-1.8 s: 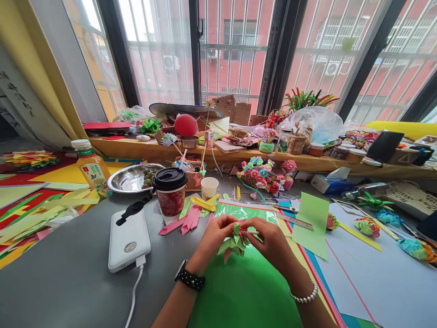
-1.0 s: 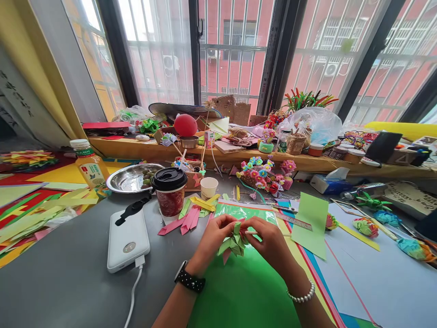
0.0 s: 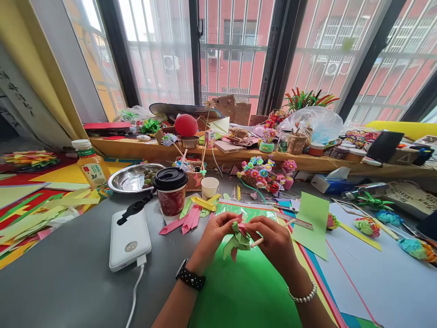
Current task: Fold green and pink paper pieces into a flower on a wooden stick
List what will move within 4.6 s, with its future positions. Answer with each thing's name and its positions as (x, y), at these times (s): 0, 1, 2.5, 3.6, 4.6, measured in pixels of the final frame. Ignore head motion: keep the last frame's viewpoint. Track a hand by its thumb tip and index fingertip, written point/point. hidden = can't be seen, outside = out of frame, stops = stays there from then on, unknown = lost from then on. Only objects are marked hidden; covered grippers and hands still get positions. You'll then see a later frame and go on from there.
green and pink paper flower: (238, 237) (242, 235) (250, 215) (245, 213) (247, 212)
thin wooden stick: (269, 236) (275, 232) (273, 221) (275, 231) (273, 225)
left hand: (242, 221)/(241, 221) (241, 221)/(238, 221) (244, 230)/(250, 229) (243, 223)/(232, 215) (243, 219)/(249, 221)
right hand: (249, 228)/(244, 230) (250, 227)/(245, 225) (257, 216)/(256, 219) (257, 221)/(251, 222) (257, 219)/(251, 220)

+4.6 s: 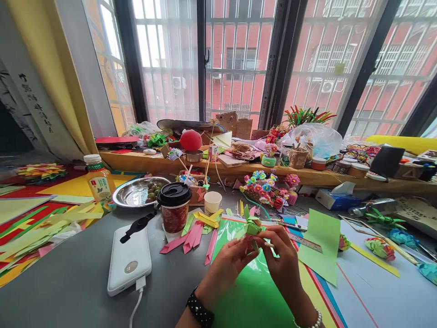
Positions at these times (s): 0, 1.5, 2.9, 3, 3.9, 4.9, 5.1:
thin wooden stick: (280, 246) (281, 243) (279, 245) (280, 245) (281, 243) (279, 231) (280, 231)

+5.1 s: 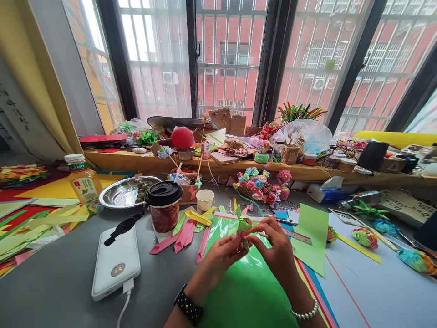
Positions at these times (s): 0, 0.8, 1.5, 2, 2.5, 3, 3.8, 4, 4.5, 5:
green and pink paper flower: (243, 230) (237, 235) (232, 231) (233, 234) (233, 235) (235, 234) stops
thin wooden stick: (270, 226) (265, 242) (276, 227) (266, 247) (267, 249) (268, 246) (269, 244) (273, 242) stops
left hand: (241, 238)/(244, 241) (240, 250)/(236, 221) (237, 242)/(233, 222) (239, 242)/(234, 225) (242, 246)/(236, 227) (240, 246)/(237, 223) (237, 242)/(237, 244) stops
right hand: (250, 233)/(251, 233) (246, 240)/(242, 244) (266, 225)/(259, 213) (244, 244)/(245, 247) (243, 242)/(241, 243) (243, 240)/(242, 244) (240, 240)/(240, 246) (239, 239)/(240, 245) (239, 243)/(238, 243) (240, 240)/(237, 243)

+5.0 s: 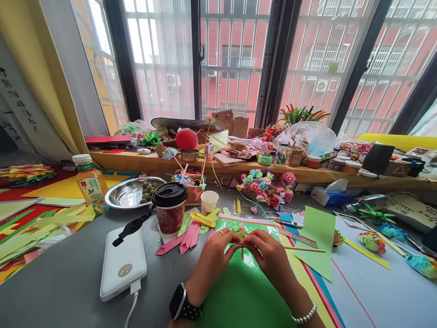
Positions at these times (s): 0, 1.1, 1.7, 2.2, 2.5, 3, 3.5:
green and pink paper flower: (242, 236) (245, 231) (247, 230) (236, 239) (236, 238) stops
thin wooden stick: (279, 248) (279, 250) (278, 247) (264, 249) (265, 248) (267, 246) (264, 250)
left hand: (240, 244)/(241, 245) (242, 246)/(248, 245) (237, 239)/(235, 227) (227, 223)/(239, 228) (233, 228)/(239, 231) stops
right hand: (246, 242)/(243, 245) (247, 242)/(248, 246) (248, 241)/(248, 244) (241, 252)/(239, 253) (242, 250)/(241, 252) (243, 246)/(240, 247) (240, 247)/(238, 248)

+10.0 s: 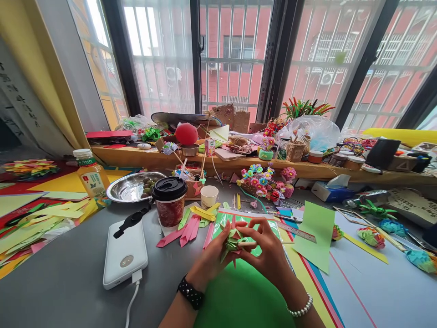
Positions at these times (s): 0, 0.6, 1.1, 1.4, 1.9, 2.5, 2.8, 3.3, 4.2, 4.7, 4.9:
green and pink paper flower: (232, 241) (239, 237) (237, 241) (237, 241) (236, 240) (233, 224) (241, 214) (239, 216) (244, 242) (243, 249) (242, 248)
thin wooden stick: (266, 243) (269, 240) (269, 242) (268, 242) (267, 243) (274, 240) (275, 236) (271, 242) (269, 239) (271, 242) (269, 243)
left hand: (231, 220)/(248, 226) (236, 248)/(235, 214) (237, 251)/(243, 228) (238, 256)/(243, 228) (239, 249)/(241, 227) (228, 228)/(225, 205) (238, 233)/(225, 204) (243, 237)/(248, 226) (239, 233)/(246, 234) (243, 236)/(242, 235) (242, 235)/(241, 235)
right hand: (238, 249)/(237, 230) (242, 245)/(244, 231) (248, 245)/(243, 234) (249, 242)/(243, 235) (249, 239)/(244, 232) (252, 232)/(247, 231) (255, 228)/(252, 231) (253, 231)/(250, 234) (250, 236)/(248, 232) (247, 239)/(247, 242) (247, 237)/(247, 241)

